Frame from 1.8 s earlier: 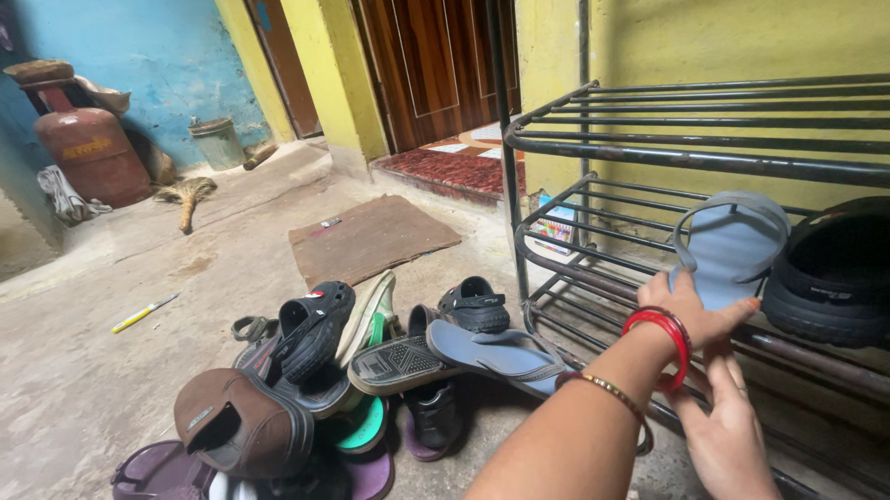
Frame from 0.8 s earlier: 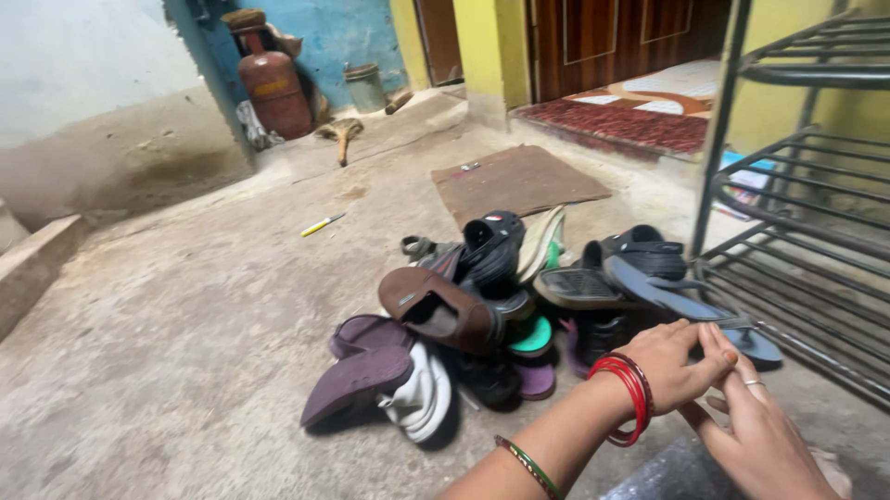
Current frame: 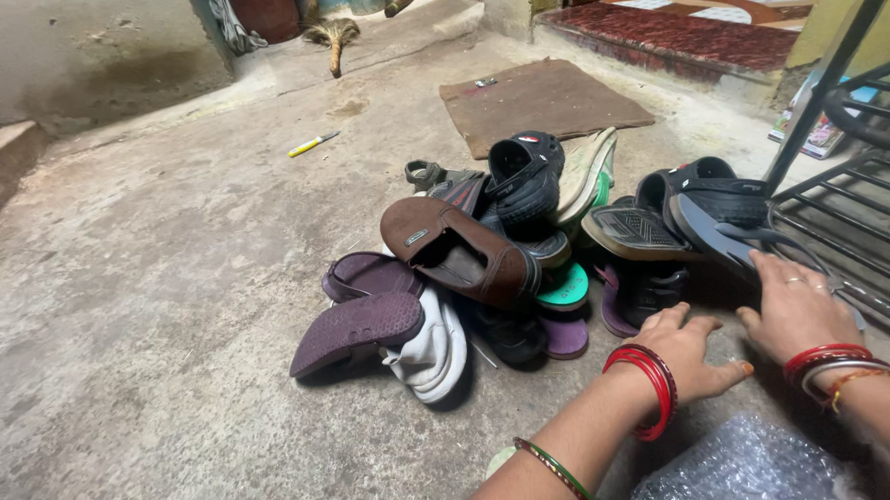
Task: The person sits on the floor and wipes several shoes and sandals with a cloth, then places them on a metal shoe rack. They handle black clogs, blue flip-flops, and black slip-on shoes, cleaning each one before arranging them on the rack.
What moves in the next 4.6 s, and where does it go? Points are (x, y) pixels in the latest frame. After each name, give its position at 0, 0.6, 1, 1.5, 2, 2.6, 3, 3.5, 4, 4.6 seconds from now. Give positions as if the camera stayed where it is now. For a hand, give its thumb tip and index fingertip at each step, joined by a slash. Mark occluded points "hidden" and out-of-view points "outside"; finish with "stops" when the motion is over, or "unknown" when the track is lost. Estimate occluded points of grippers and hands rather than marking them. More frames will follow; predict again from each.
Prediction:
blue flip-flop: (751, 247) (794, 356) (787, 393) (780, 412) (756, 398) (771, 399) stops
beige cleaning cloth: outside outside outside outside (786, 420) (759, 355) (700, 396) (693, 402) (726, 373) (736, 433)
left hand: (749, 375)/(712, 320) (781, 363)/(711, 283) outside/(716, 440) outside/(678, 414) outside/(655, 406) outside/(653, 400) (700, 490)/(645, 400) (690, 475)/(645, 390) outside/(652, 400) outside/(641, 407)
right hand: (744, 312)/(764, 256) (825, 400)/(834, 372) (837, 471)/(847, 406) outside (769, 442)/(788, 410) (733, 374)/(751, 358) (691, 449)/(679, 416) (689, 447)/(689, 423) (733, 387)/(743, 357) (740, 440)/(749, 408)

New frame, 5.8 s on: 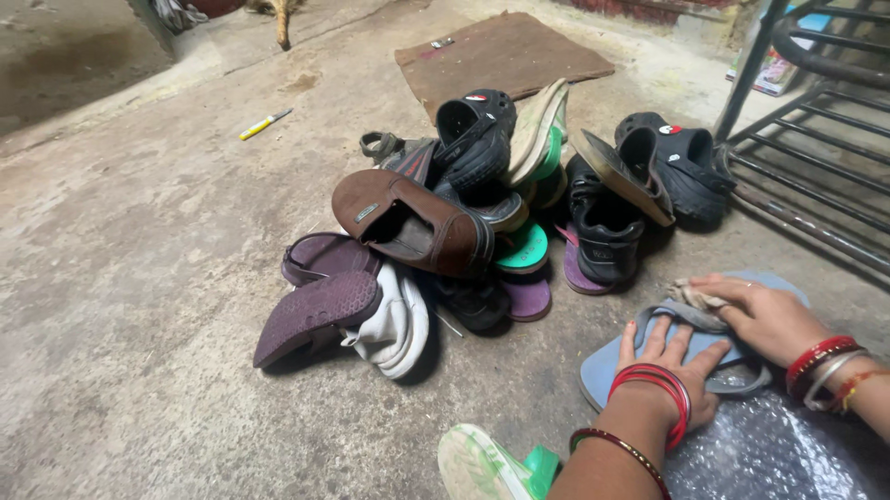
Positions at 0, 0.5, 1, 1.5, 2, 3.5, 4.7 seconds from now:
blue flip-flop: (695, 337) (692, 323) (701, 326) (693, 326) (696, 324) (696, 322) (725, 351)
beige cleaning cloth: (699, 297) (769, 280) (750, 324) (740, 341) (793, 309) (791, 333) outside
left hand: (714, 398)/(725, 339) (726, 370)/(711, 331) (707, 339)/(701, 323) (708, 338)/(692, 318) (709, 336)/(691, 311) (710, 337)/(693, 316) (671, 454)/(606, 342)
right hand: (721, 304)/(699, 279) (773, 307)/(778, 284) (764, 342)/(770, 328) (739, 344)/(748, 334) (802, 300)/(818, 295) (792, 317)/(820, 303) (714, 417)/(736, 421)

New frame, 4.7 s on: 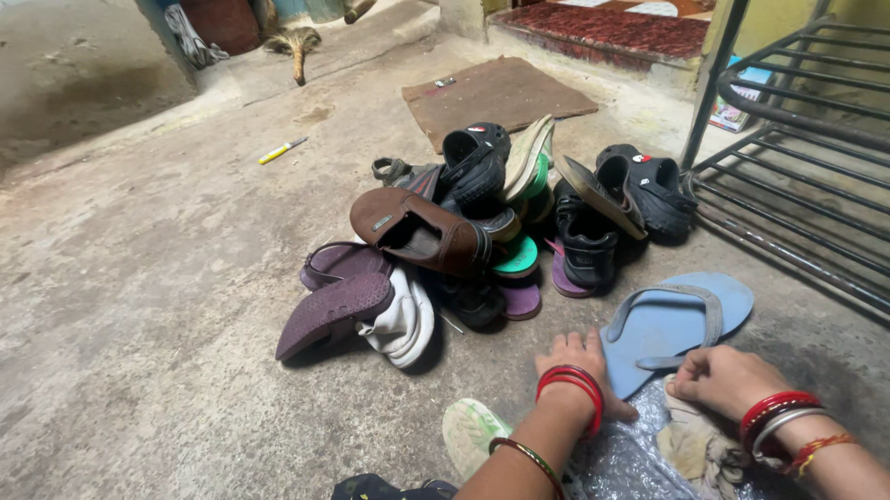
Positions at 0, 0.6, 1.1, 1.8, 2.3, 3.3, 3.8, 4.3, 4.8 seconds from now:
blue flip-flop: (672, 326) (704, 276) (848, 152) outside outside (855, 109) stops
left hand: (635, 417)/(584, 331) (704, 332)/(610, 278) (841, 242)/(694, 195) outside/(858, 92) outside/(848, 101) (829, 157)/(804, 161) (630, 302)/(612, 288) (542, 321)/(522, 279) (486, 277)/(478, 243)
right hand: (671, 390)/(690, 394) (694, 305)/(696, 308) (838, 222)/(836, 207) outside outside (799, 246)/(836, 161) (639, 329)/(657, 249) (569, 346)/(570, 285) (491, 286)/(495, 235)

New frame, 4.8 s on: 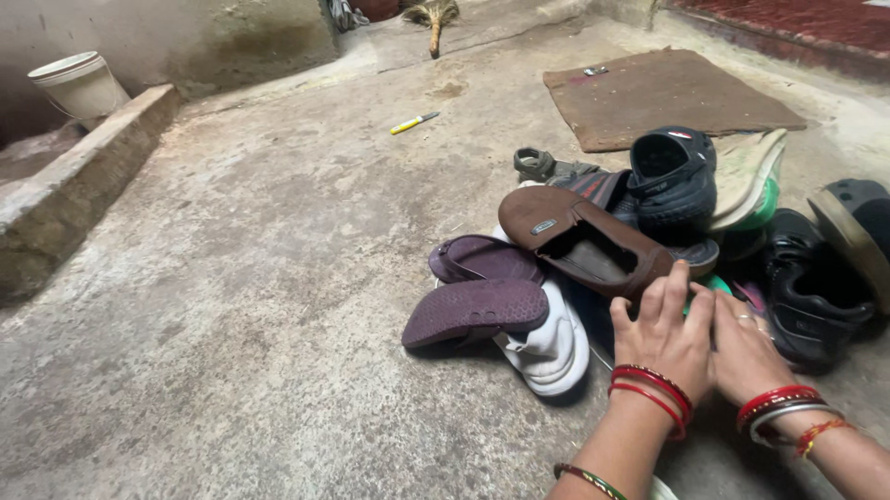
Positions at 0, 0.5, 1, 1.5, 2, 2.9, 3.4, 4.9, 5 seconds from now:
black strap shoe: (809, 294) (801, 280) (789, 298) (871, 284) outside outside outside outside outside
left hand: (704, 336)/(705, 291) (753, 403)/(731, 349) (830, 393)/(767, 291) (876, 392)/(804, 293) outside outside outside outside outside
right hand: (682, 338)/(699, 276) (802, 345)/(813, 283) (811, 340)/(837, 316) outside outside outside outside outside outside

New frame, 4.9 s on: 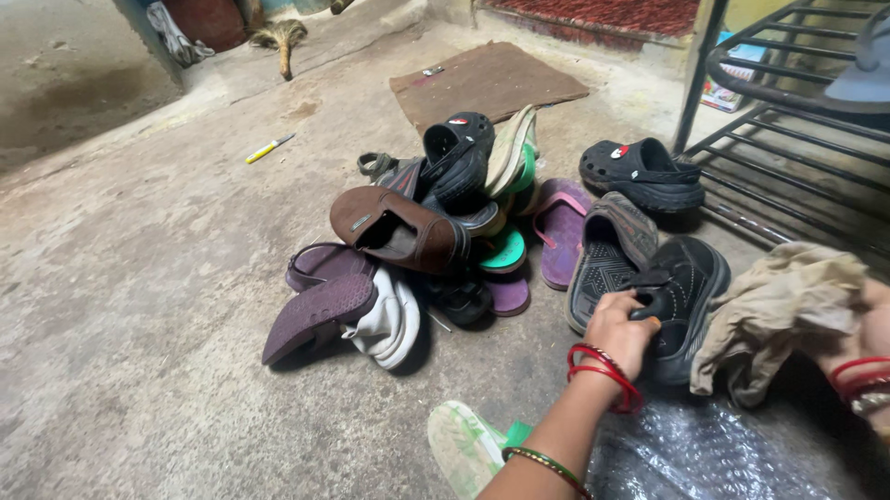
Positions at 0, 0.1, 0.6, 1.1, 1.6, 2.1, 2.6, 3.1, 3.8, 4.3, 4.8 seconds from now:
beige cleaning cloth: (776, 308) (779, 294) (620, 292) (645, 254) (631, 314) (640, 244) (636, 301) (639, 248) (637, 292) (643, 247) (737, 250)
black strap shoe: (679, 306) (673, 313) (658, 279) (643, 322) (657, 290) (640, 316) (655, 288) (633, 316) (638, 315) (633, 310) (675, 311)
left hand: (656, 327)/(645, 313) (638, 332)/(629, 321) (608, 293)/(623, 327) (615, 313)/(613, 327) (613, 316)/(610, 328) (611, 315)/(603, 328) (611, 328)/(599, 331) (607, 320)/(594, 329) (610, 323)/(594, 331) (608, 318)/(593, 331) (617, 326)/(600, 325)
right hand: (854, 278)/(809, 267) (861, 266)/(813, 257) (634, 314)/(641, 294) (657, 234)/(646, 227) (640, 328)/(629, 292) (651, 224)/(643, 216) (629, 327)/(630, 292) (639, 232)/(650, 233) (628, 307)/(634, 272) (642, 224)/(647, 236) (759, 221)/(738, 223)

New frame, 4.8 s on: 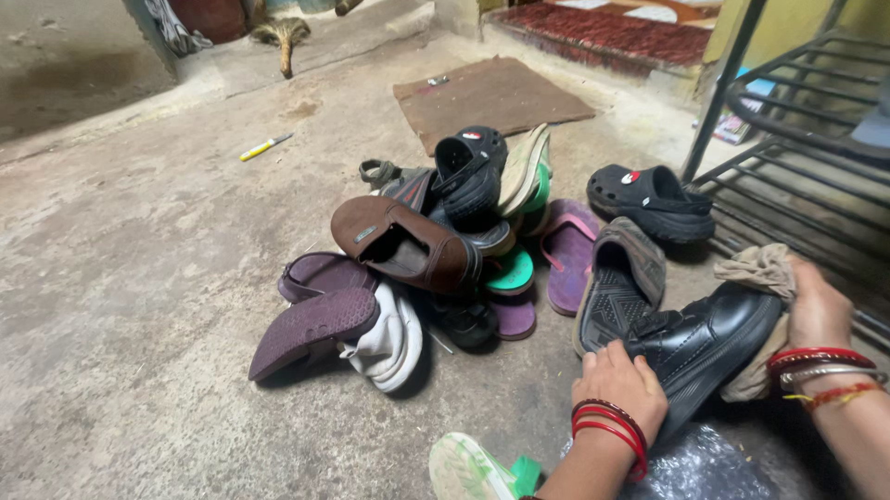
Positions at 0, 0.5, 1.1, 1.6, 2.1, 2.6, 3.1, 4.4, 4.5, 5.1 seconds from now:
beige cleaning cloth: (762, 285) (828, 293) (782, 327) (775, 338) (696, 429) (782, 360) (742, 362) (585, 387) (575, 367) (587, 411)
black strap shoe: (702, 347) (762, 351) (752, 348) (717, 334) (689, 325) (728, 324) (666, 395) (694, 374) (696, 374) (688, 374)
left hand: (645, 360)/(624, 357) (777, 398)/(728, 312) (763, 398)/(719, 340) (730, 385)/(684, 325) (698, 375)/(643, 313) (706, 364)/(694, 288) (576, 421)/(590, 371) (621, 462)/(575, 379) (626, 470)/(572, 396) (609, 454)/(578, 391)
right hand: (791, 258)/(767, 259) (887, 264)/(867, 260) (797, 270)/(792, 283) (789, 276)/(757, 280) (711, 355)/(688, 348) (807, 299)/(769, 294) (744, 301)/(745, 299) (569, 354)/(583, 351) (562, 336)/(580, 341) (597, 450)/(577, 391)

